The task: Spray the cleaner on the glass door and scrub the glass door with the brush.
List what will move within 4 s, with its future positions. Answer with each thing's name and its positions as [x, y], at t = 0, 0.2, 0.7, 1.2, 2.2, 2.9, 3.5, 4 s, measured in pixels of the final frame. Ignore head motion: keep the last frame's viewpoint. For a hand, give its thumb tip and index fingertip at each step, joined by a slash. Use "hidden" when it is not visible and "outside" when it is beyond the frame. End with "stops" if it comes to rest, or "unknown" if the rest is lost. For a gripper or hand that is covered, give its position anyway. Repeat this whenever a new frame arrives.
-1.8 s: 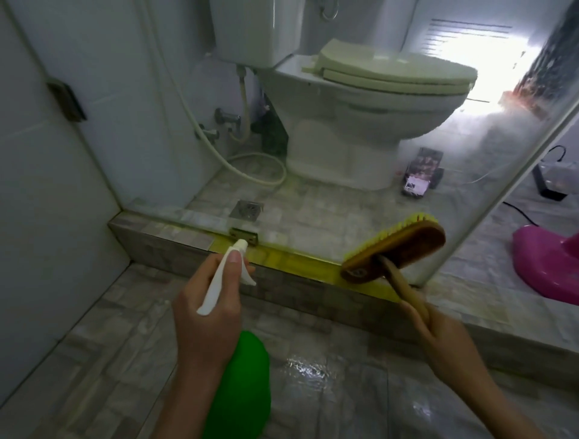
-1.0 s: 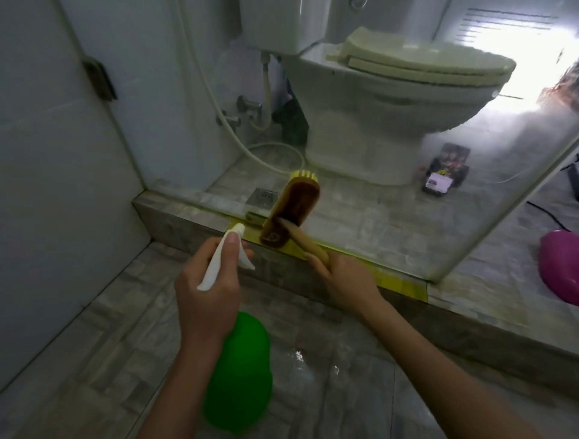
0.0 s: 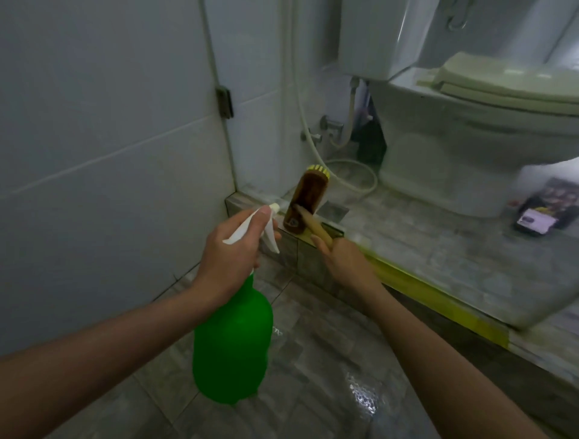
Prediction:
green spray bottle: [235, 326] [216, 327] [205, 317] [218, 329] [276, 359] [315, 363] [281, 356] [256, 350]
wooden long-handled scrub brush: [313, 224] [375, 255] [335, 239] [375, 283] [438, 331] [461, 343] [471, 345] [433, 330]
left hand: [262, 204]/[279, 218] [243, 216]/[259, 227] [212, 229]/[231, 239] [234, 238]/[250, 245] [319, 265]/[329, 279] [376, 269]/[373, 301] [321, 260]/[334, 278] [292, 256]/[307, 267]
right hand: [315, 237]/[329, 262] [372, 276]/[381, 308] [332, 254]/[342, 282] [366, 290]/[365, 325] [433, 323]/[420, 356] [464, 322]/[442, 344] [468, 316]/[449, 340] [435, 303]/[415, 326]

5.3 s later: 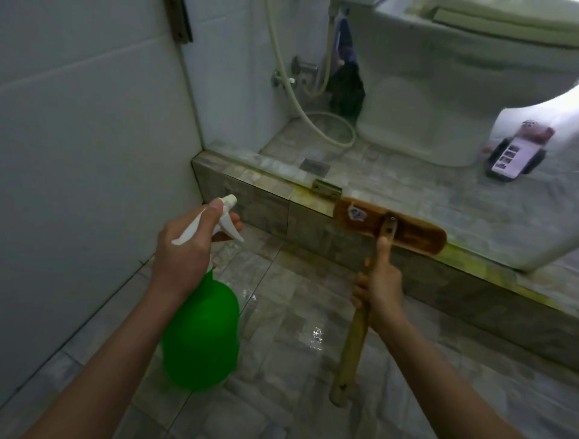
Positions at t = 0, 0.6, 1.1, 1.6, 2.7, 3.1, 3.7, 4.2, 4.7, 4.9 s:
green spray bottle: [204, 315] [217, 314] [268, 313] [307, 318] [222, 306] [186, 310] [213, 318] [256, 325] [295, 343] [287, 341]
wooden long-handled scrub brush: [382, 253] [367, 241] [426, 241] [475, 258] [412, 49] [324, 120] [366, 247] [408, 262] [429, 274] [450, 279]
left hand: [218, 202]/[235, 202] [230, 188]/[253, 196] [281, 177]/[321, 204] [335, 163]/[364, 190] [218, 154]/[252, 162] [175, 175]/[193, 163] [220, 189]/[247, 202] [267, 199]/[297, 218] [325, 219]/[346, 225] [311, 205]/[337, 215]
right hand: [378, 236]/[362, 264] [367, 223]/[351, 253] [418, 229]/[404, 264] [469, 244]/[457, 283] [401, 54]/[388, 110] [312, 119]/[302, 157] [366, 225]/[351, 256] [406, 242]/[396, 276] [430, 251]/[419, 287] [449, 257]/[439, 292]

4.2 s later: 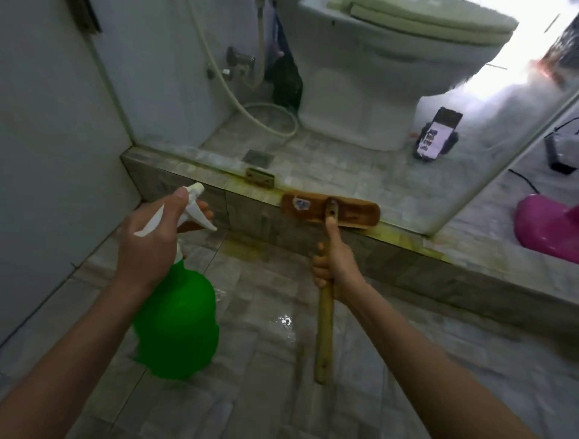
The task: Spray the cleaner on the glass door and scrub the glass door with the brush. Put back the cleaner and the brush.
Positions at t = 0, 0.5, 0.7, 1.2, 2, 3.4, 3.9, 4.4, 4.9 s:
green spray bottle: [178, 304] [218, 316] [203, 313] [110, 308] outside hidden hidden hidden hidden
wooden long-handled scrub brush: [330, 237] [347, 245] [364, 247] [259, 186] outside outside hidden hidden hidden
left hand: [184, 187]/[211, 203] [242, 202]/[261, 207] [221, 190]/[243, 196] [100, 141]/[140, 155] outside unknown
right hand: [327, 219]/[321, 250] [346, 226]/[340, 258] [363, 229]/[356, 260] [257, 168]/[247, 203] outside outside unknown

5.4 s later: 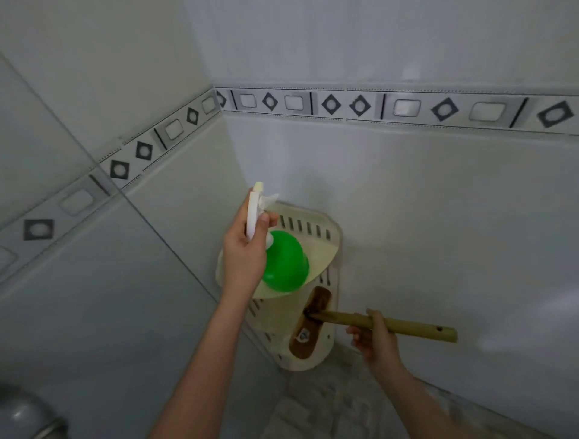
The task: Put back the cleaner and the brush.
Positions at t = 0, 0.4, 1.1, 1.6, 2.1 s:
green spray bottle: [282, 256] [266, 237] stops
wooden long-handled scrub brush: [337, 319] [308, 306] [297, 303] stops
left hand: [261, 213]/[256, 198] [251, 194]/[242, 177] [264, 199]/[259, 194] [271, 217]/[262, 209] [267, 216]/[257, 203]
right hand: [367, 311]/[354, 319] [333, 304]/[328, 310] [304, 302]/[300, 303] [310, 330]/[308, 315] [302, 303]/[297, 296]

